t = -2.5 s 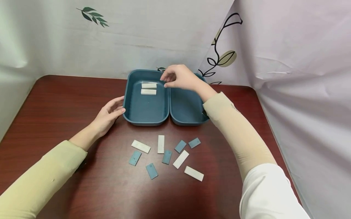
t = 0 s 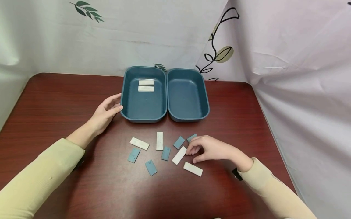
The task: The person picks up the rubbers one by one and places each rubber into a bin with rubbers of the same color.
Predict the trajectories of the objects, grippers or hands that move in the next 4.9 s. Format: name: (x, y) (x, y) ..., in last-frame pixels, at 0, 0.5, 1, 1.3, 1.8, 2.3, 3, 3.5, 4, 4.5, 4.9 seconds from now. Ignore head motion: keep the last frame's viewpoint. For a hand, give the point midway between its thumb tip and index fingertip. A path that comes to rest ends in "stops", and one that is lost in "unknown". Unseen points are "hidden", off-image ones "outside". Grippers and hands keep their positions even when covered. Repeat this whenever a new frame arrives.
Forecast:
white rectangular rubber: (193, 169) (193, 169) (193, 169) (193, 169) (192, 168) (191, 169) (191, 169) (191, 164) (187, 155) (181, 144) (176, 136)
right hand: (189, 160) (189, 165) (190, 168) (189, 171) (188, 172) (188, 172) (188, 172) (187, 167) (183, 156) (177, 146) (172, 137)

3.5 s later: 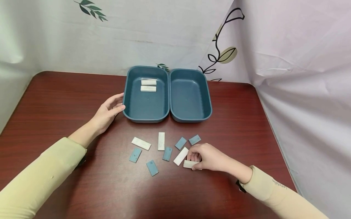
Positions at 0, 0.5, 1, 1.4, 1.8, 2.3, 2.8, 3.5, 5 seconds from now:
white rectangular rubber: (192, 165) (189, 156) (183, 145) (178, 137) (173, 129) (166, 116) (160, 108) (150, 103) (147, 97)
right hand: (189, 168) (185, 157) (179, 146) (175, 138) (169, 129) (161, 117) (155, 107) (144, 102) (141, 95)

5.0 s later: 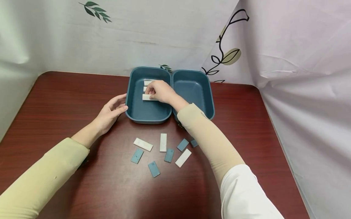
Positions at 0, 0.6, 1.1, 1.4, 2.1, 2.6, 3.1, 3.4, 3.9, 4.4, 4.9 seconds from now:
right hand: (144, 95) (143, 94) (143, 93) (144, 94) (145, 95) (144, 91) (146, 95) (147, 96) (149, 94) (147, 93) (147, 89)

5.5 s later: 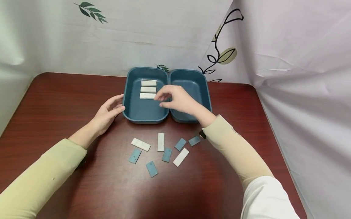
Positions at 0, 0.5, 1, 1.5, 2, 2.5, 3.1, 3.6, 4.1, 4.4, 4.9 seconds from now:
right hand: (154, 102) (168, 128) (178, 144) (181, 151) (182, 154) (182, 155) (184, 156) (185, 157) (184, 158) (182, 158) (180, 154)

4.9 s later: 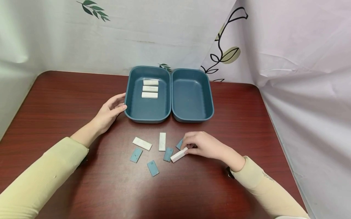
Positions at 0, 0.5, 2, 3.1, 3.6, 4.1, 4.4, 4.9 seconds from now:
white rectangular rubber: (179, 155) (175, 148) (159, 109) (151, 101) stops
right hand: (181, 154) (177, 146) (161, 107) (152, 99) (150, 98) stops

